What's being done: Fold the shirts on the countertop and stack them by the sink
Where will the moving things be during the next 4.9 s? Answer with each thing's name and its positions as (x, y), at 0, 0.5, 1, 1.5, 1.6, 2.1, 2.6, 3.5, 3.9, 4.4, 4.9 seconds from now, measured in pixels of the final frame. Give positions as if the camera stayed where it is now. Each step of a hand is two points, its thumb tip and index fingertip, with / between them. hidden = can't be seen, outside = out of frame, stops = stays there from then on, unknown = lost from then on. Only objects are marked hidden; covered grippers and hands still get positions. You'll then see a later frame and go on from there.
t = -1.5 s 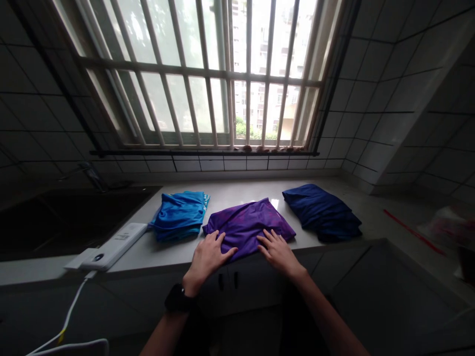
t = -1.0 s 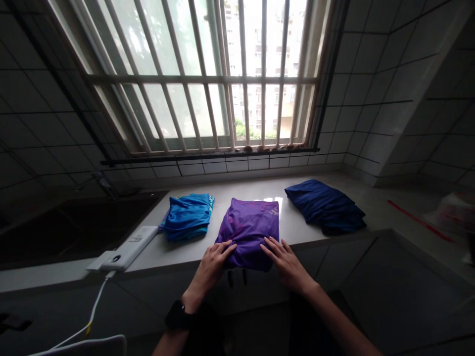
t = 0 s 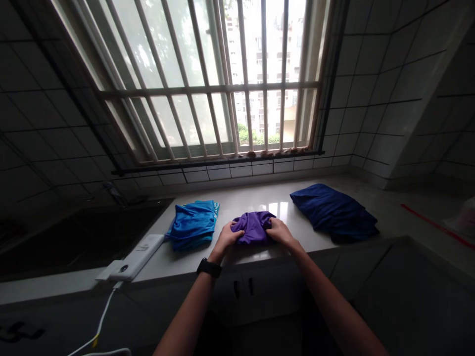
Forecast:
purple shirt: (254, 226) (191, 212) (193, 214) (192, 219) stops
left hand: (243, 231)/(237, 224) (194, 221)/(184, 223) unknown
right hand: (268, 229)/(266, 225) (205, 189)/(202, 179) (193, 235)/(190, 228) (264, 232)/(263, 234) (262, 233)/(262, 234) (260, 232)/(261, 233) stops

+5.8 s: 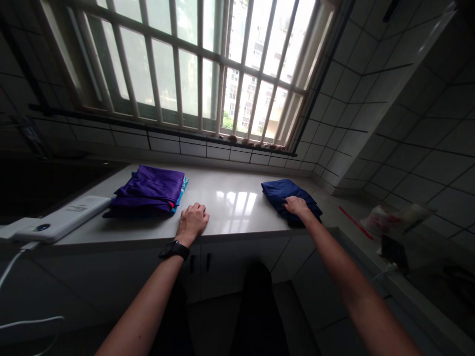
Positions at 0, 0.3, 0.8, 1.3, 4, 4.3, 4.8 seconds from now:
navy blue polo shirt: (288, 199) (288, 192) (233, 186) (227, 201) stops
left hand: (205, 213)/(206, 213) (205, 213)/(205, 213) (202, 220)/(205, 214) stops
right hand: (282, 205)/(285, 201) (284, 166)/(287, 166) (279, 142)/(279, 141) (238, 209)/(240, 202) stops

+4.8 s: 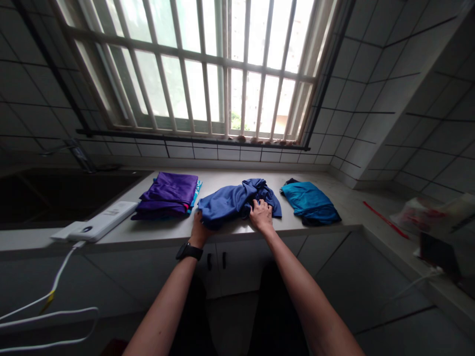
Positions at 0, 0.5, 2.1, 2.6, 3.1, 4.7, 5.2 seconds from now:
navy blue polo shirt: (239, 202) (239, 202) (239, 199) (240, 197) (250, 193) (239, 207) (240, 194)
left hand: (215, 222)/(214, 213) (215, 222)/(215, 213) (213, 209)/(212, 199) (200, 201)/(209, 195) (209, 203)/(207, 214) (215, 212)/(213, 212) (168, 188)/(162, 190)
right hand: (251, 206)/(252, 202) (251, 206)/(252, 201) (249, 203)/(251, 200) (265, 157)/(256, 152) (280, 134)/(272, 135) (281, 134)/(274, 137) unknown

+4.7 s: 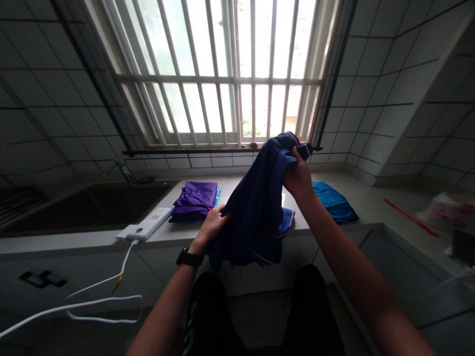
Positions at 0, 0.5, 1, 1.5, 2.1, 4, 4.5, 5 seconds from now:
navy blue polo shirt: (256, 208) (257, 196) (267, 204) (253, 220) hidden (257, 222) (248, 213) (251, 227)
left hand: (236, 213)/(233, 213) (197, 194)/(193, 196) (243, 209)/(240, 196) (252, 196)/(248, 195) (250, 197)/(237, 171) (227, 203)/(222, 200) (215, 171)/(215, 166) (239, 208)/(238, 203)

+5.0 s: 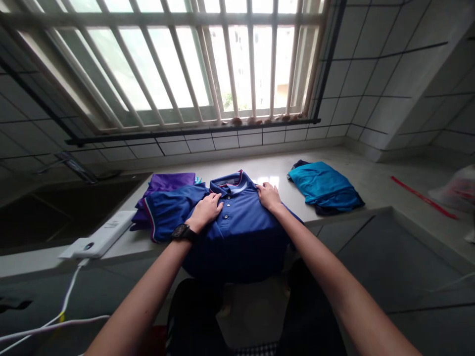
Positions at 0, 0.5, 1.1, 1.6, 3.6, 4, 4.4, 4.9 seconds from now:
right hand: (259, 189)/(255, 187) (256, 193)/(256, 187) (252, 199)/(254, 191) (260, 193)/(264, 181) (288, 195)/(296, 196) (293, 188)/(293, 189) (299, 168)/(303, 159) (239, 200)/(240, 192)

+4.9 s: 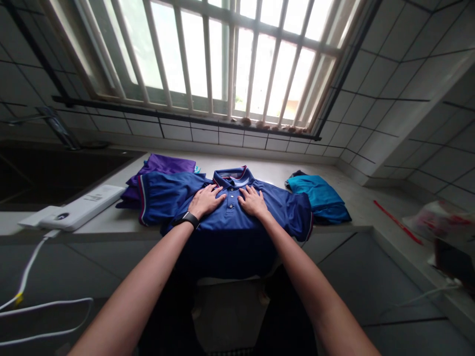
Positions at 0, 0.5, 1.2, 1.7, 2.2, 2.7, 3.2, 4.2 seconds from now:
right hand: (237, 198)/(238, 190) (238, 197)/(240, 188) (238, 197)/(240, 190) (238, 197)/(241, 190) (303, 212)/(307, 203) (292, 181)/(294, 182) (275, 206)/(279, 202) (264, 200)/(262, 195)

